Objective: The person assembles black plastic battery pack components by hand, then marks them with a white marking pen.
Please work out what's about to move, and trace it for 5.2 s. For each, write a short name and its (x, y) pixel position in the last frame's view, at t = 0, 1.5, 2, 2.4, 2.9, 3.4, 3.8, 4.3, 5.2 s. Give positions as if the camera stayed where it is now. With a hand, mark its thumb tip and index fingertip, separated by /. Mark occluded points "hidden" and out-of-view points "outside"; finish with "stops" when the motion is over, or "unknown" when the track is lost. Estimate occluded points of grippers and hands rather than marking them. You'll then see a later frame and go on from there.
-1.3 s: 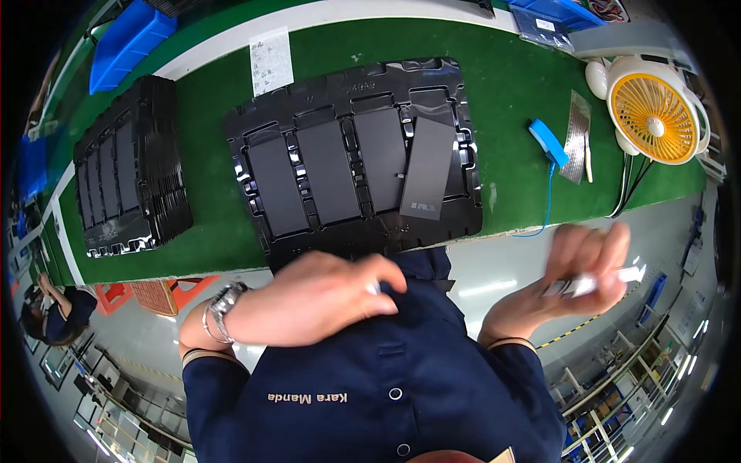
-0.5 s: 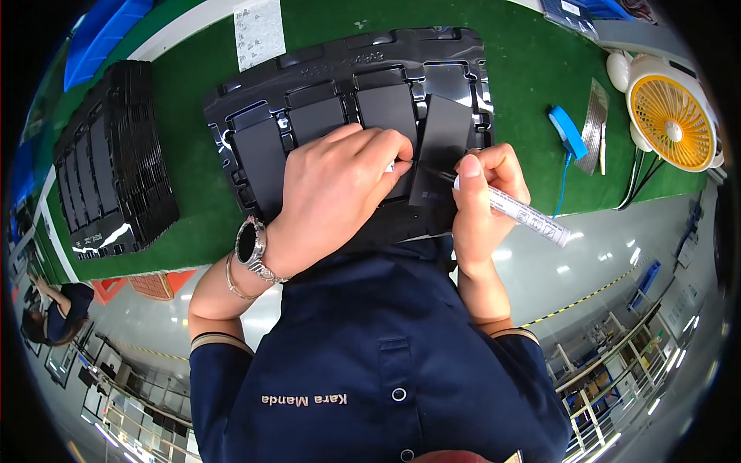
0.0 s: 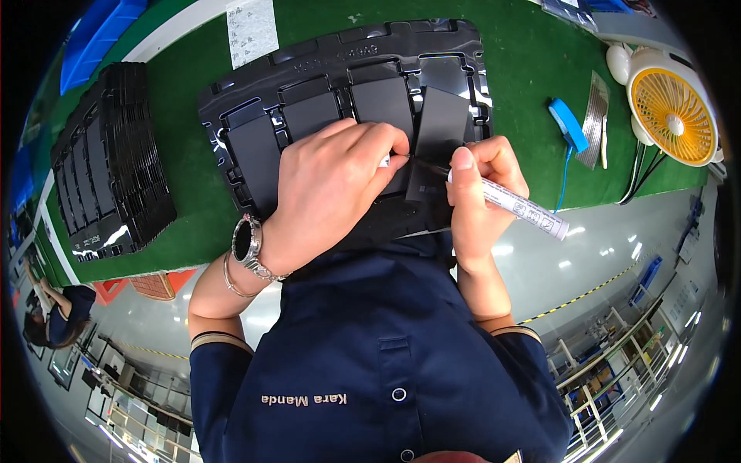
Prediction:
white marker pen: (501, 198) (502, 196) (501, 196) (500, 195) (523, 198) (520, 218) (519, 225) (508, 255) (546, 59)
white marker cap: (384, 161) (379, 158) (378, 158) (377, 159) (346, 152) (372, 225) (393, 229) (416, 255) (574, 53)
left hand: (398, 162)/(393, 153) (397, 162)/(391, 150) (396, 162)/(390, 150) (395, 161)/(388, 152) (372, 161)/(370, 133) (374, 228)/(367, 199) (406, 239)/(398, 218) (430, 254)/(413, 280) (258, 202)/(216, 175)
right hand: (450, 148)/(462, 171) (447, 146)/(460, 170) (447, 145)/(459, 169) (445, 145)/(460, 168) (500, 160)/(495, 159) (531, 200)/(494, 198) (516, 209)/(494, 215) (493, 256)/(483, 253) (413, 108)/(449, 84)

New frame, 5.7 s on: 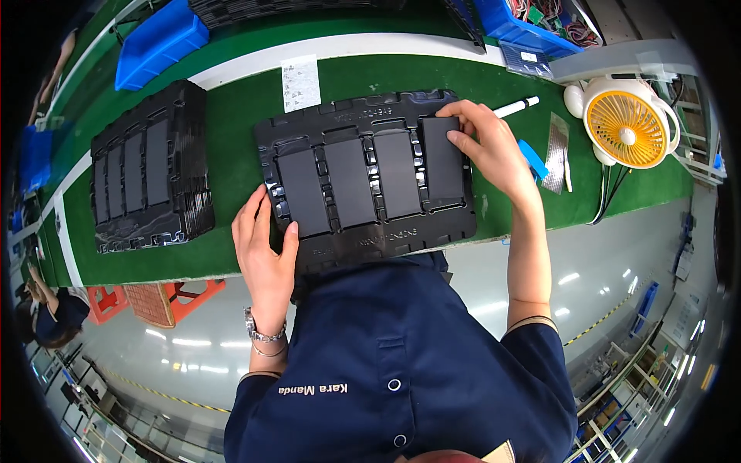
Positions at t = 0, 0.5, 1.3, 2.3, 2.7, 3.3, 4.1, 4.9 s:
flat black battery pack: (442, 159) (440, 169) (154, 166) stops
black plastic battery tray: (366, 179) (360, 178) (149, 169) (138, 177) stops
flat black battery pack: hidden hidden (293, 193) (306, 201) (304, 178) (319, 173) (351, 201) (300, 215)
flat black battery pack: hidden hidden (341, 176) (341, 176) (341, 176) (341, 176) (341, 176) (353, 195)
left hand: (290, 226)/(267, 196) (280, 225)/(250, 186) (94, 225)/(94, 212) (303, 215)/(283, 184) (329, 198)/(309, 166) (342, 200)/(317, 169) (355, 201)/(376, 227) (296, 218)/(273, 180)
right hand: (452, 138)/(446, 118) (444, 147)/(449, 114) (391, 164)/(384, 154) (308, 172)/(311, 159) (345, 185)/(342, 180) (350, 195)/(349, 194) (369, 162)/(373, 165) (359, 172)/(362, 154)

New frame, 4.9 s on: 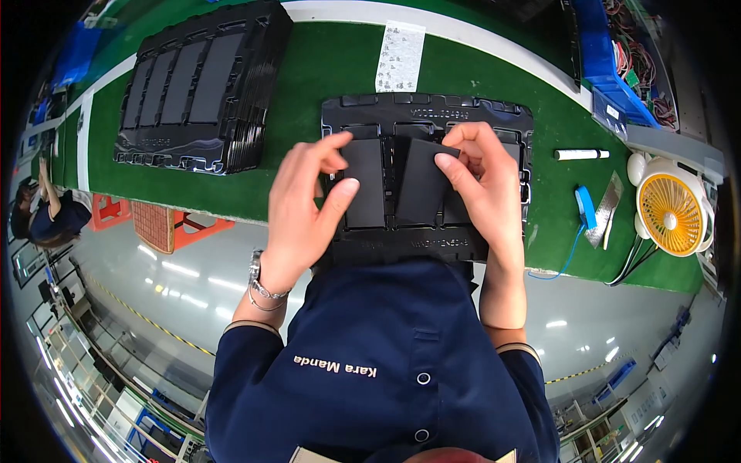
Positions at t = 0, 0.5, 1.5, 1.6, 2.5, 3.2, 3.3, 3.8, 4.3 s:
flat black battery pack: (364, 183) (361, 166) stops
flat black battery pack: (424, 182) (397, 148) (421, 178) (425, 182) (410, 177) hidden hidden hidden (420, 164)
flat black battery pack: (456, 205) (456, 205) (456, 205) (456, 205) (473, 188) (411, 149) (412, 150) (420, 153) (435, 196)
left hand: (357, 185)/(346, 137) (415, 184)/(406, 149) (405, 168)/(425, 183) (411, 175)/(431, 196) (389, 210)/(376, 154) (428, 192)/(412, 152) (428, 192)/(412, 152) (425, 188)/(407, 153) (441, 197)/(446, 236)
right hand: (436, 161)/(446, 144) (438, 178)/(433, 176) (475, 145)/(468, 125) (474, 144)/(468, 127) (478, 165)/(492, 152) (446, 185)/(441, 183) (445, 186)/(441, 184) (448, 185)/(442, 181) (472, 152)/(472, 168)

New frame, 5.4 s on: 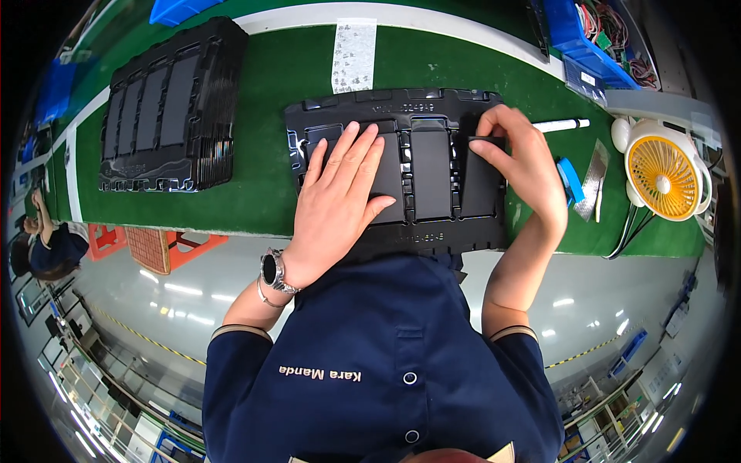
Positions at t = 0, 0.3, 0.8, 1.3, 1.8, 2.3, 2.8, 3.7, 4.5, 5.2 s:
black plastic battery tray: (397, 172) (397, 172) (397, 172) (397, 172) (397, 172) (397, 172) (401, 174) (389, 133) (163, 105) (173, 105)
black plastic battery tray: hidden hidden hidden hidden hidden hidden hidden hidden (394, 142) (385, 91)
flat black battery pack: (323, 156) (323, 156) (323, 156) (323, 156) (323, 156) (323, 156) (323, 156) (313, 133) (111, 128) (124, 120)
flat black battery pack: (386, 179) (386, 179) (386, 179) (386, 179) (386, 179) (386, 179) (386, 179) (376, 136) (133, 114) (142, 113)
flat black battery pack: (432, 175) (432, 175) (432, 175) (432, 175) (432, 175) (432, 175) (432, 175) (432, 143) (160, 99) (164, 105)
flat black battery pack: (483, 177) (438, 191) (380, 150) (387, 153) (407, 180) (406, 192) (501, 150) (480, 152) (195, 84) (192, 97)
left hand: (384, 201)/(379, 142) (430, 221)/(419, 169) (405, 186)/(389, 142) (406, 194)/(383, 152) (402, 180)/(410, 177) (417, 189)/(429, 223) (326, 185)/(311, 150) (291, 161)/(261, 104) (98, 146)/(99, 126) (113, 133)/(112, 117)
right hand: (476, 142)/(486, 132) (451, 145)/(454, 130) (418, 178)/(414, 179) (416, 183)/(415, 182) (449, 154)/(434, 131) (439, 146)/(440, 151) (522, 128)/(524, 112) (509, 151)/(507, 144) (443, 162)/(457, 120) (436, 105)/(447, 67)

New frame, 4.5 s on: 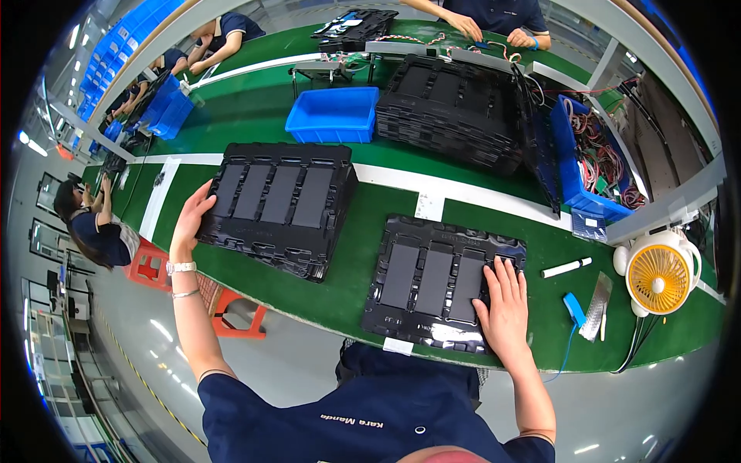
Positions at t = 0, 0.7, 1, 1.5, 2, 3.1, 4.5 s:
black plastic battery tray: (443, 285) (443, 245) stops
left hand: (212, 196)/(214, 180) (222, 194)/(225, 180) (217, 185)/(207, 166) (437, 332)/(458, 333) (438, 346)/(466, 355) (436, 343)/(466, 353) (449, 334)/(475, 338)
right hand: (477, 302)/(490, 269) (477, 258)/(487, 229) (477, 258)/(487, 228) (455, 311)/(452, 294) (445, 350)/(433, 340) (442, 350)/(436, 347) (453, 339)/(455, 339)

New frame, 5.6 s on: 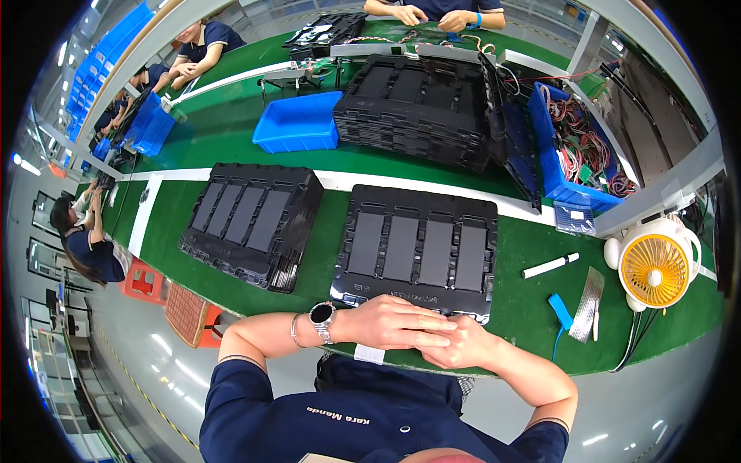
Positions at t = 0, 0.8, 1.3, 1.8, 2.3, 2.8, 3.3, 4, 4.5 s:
right hand: (425, 345)/(414, 339) (425, 343)/(422, 342) (424, 343)/(419, 341) (425, 344)/(417, 340) (426, 344)/(424, 342) (426, 343)/(423, 341) (427, 344)/(424, 343) (426, 344)/(429, 344) (426, 345)/(422, 343)

